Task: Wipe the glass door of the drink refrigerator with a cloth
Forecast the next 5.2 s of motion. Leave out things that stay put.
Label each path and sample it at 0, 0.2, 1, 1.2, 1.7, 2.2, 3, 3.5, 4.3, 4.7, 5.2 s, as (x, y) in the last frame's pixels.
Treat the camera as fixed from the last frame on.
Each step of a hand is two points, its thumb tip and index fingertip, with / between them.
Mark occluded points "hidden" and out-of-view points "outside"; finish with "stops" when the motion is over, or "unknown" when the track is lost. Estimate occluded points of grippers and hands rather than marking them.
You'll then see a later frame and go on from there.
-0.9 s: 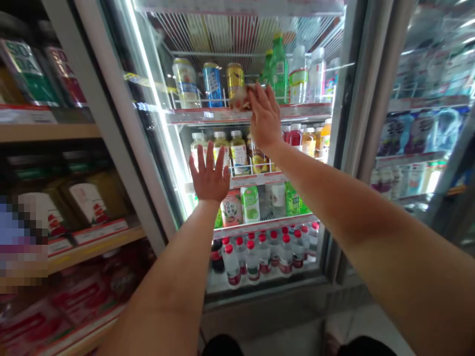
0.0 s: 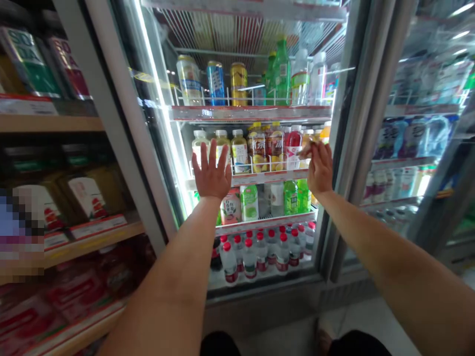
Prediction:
beige patterned cloth: (308, 149) (324, 163) (311, 160) (329, 172) (273, 206) (329, 192) (265, 211) (274, 132) (292, 103) (329, 112) (262, 152)
right hand: (311, 162)/(310, 147) (323, 169)/(328, 154) (313, 173)/(313, 157) (326, 177)/(331, 162) (286, 210)/(271, 203) (318, 198)/(314, 181) (278, 214)/(264, 206) (277, 146)/(279, 126) (299, 111)/(293, 97) (323, 123)/(317, 111) (270, 156)/(258, 145)

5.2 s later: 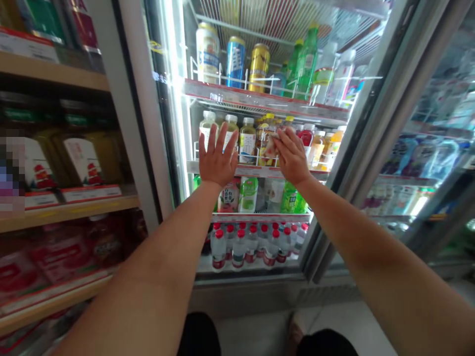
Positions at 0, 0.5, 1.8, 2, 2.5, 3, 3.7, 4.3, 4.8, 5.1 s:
beige patterned cloth: (272, 145) (253, 173) (258, 190) (257, 214) (286, 212) (328, 167) (216, 156) (231, 164) (261, 142) (267, 156)
left hand: (236, 154)/(238, 131) (224, 174)/(228, 155) (223, 175)/(227, 157) (224, 175)/(227, 157) (224, 175)/(225, 156) (224, 175)/(227, 155) (219, 177)/(220, 160) (223, 177)/(230, 163) (256, 161)/(266, 145) (255, 169)/(275, 160)
right hand: (280, 151)/(269, 137) (260, 178)/(249, 168) (265, 198)/(255, 188) (267, 217)/(255, 211) (298, 216)/(284, 208) (324, 177)/(335, 160) (216, 171)/(214, 147) (285, 161)/(285, 141) stops

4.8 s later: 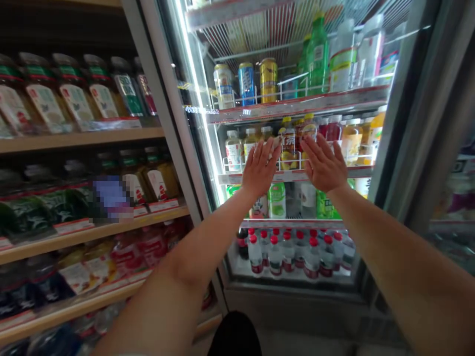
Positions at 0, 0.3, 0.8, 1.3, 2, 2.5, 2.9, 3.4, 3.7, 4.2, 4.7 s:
beige patterned cloth: (274, 147) (283, 160) (266, 168) (240, 140) (264, 114) (268, 134) (227, 125) (213, 90) (212, 82) (259, 73) (276, 104)
left hand: (273, 166)/(280, 148) (273, 173)/(291, 162) (254, 175)/(273, 168) (237, 156)/(244, 141) (262, 134)/(270, 116) (255, 147)/(267, 133) (234, 144)/(231, 127) (222, 111)/(220, 93) (225, 106)/(221, 94) (251, 97)/(254, 80) (266, 125)/(277, 112)

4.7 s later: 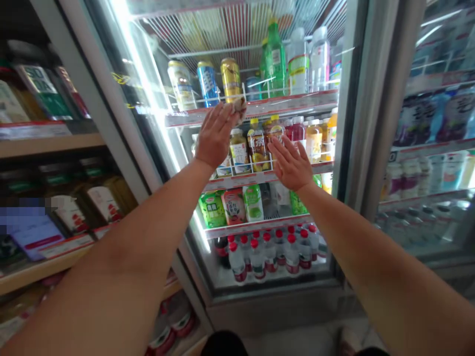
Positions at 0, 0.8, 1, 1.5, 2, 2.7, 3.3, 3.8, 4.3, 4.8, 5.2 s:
beige patterned cloth: (238, 107) (233, 125) (265, 95) (297, 97) (343, 108) (313, 92) (270, 103) (253, 117) (249, 108) (251, 115) (252, 114)
left hand: (230, 129)/(240, 115) (228, 132)/(229, 111) (231, 134)/(234, 116) (229, 134)/(233, 114) (228, 134)/(234, 117) (230, 136)/(236, 117) (230, 134)/(237, 120) (229, 135)/(238, 122) (232, 135)/(236, 122) (213, 150)/(209, 128) (208, 151)/(201, 128)
right hand: (277, 161)/(267, 143) (237, 132)/(227, 113) (267, 109)/(261, 83) (299, 102)/(294, 78) (345, 108)/(347, 82) (321, 95)/(318, 74) (279, 110)/(272, 86) (257, 116)/(248, 100) (254, 108)/(247, 89) (255, 116)/(246, 98) (253, 113)/(248, 92)

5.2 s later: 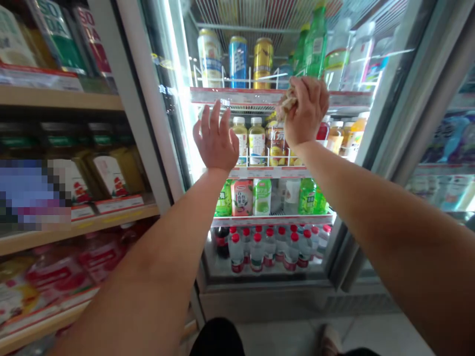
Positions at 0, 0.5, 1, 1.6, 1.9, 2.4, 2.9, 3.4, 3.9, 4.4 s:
beige patterned cloth: (288, 102) (256, 109) (260, 106) (277, 141) (290, 140) (342, 144) (354, 167) (315, 176) (279, 173) (263, 170)
right hand: (291, 101)/(289, 78) (261, 111)/(252, 85) (265, 104)/(254, 77) (280, 137)/(265, 122) (296, 143)/(283, 124) (352, 146)/(351, 122) (359, 171)/(370, 150) (322, 177)/(318, 159) (286, 171)/(274, 156) (267, 167)/(249, 159)

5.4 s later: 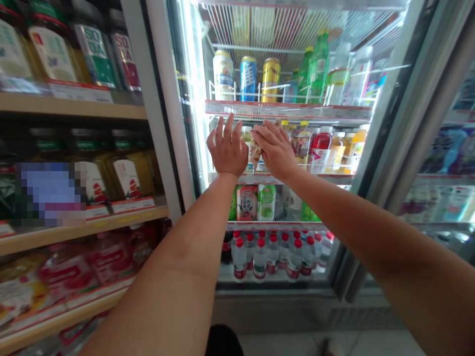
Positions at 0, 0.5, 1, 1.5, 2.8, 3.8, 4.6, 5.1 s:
beige patterned cloth: (257, 147) (248, 146) (266, 153) (304, 148) (362, 163) (265, 150) (281, 154) (330, 178)
right hand: (262, 146)/(246, 130) (253, 141)/(236, 127) (273, 153)/(258, 137) (311, 152)/(304, 130) (363, 168)/(377, 144) (273, 151)/(259, 130) (290, 152)/(275, 136) (338, 178)/(337, 161)

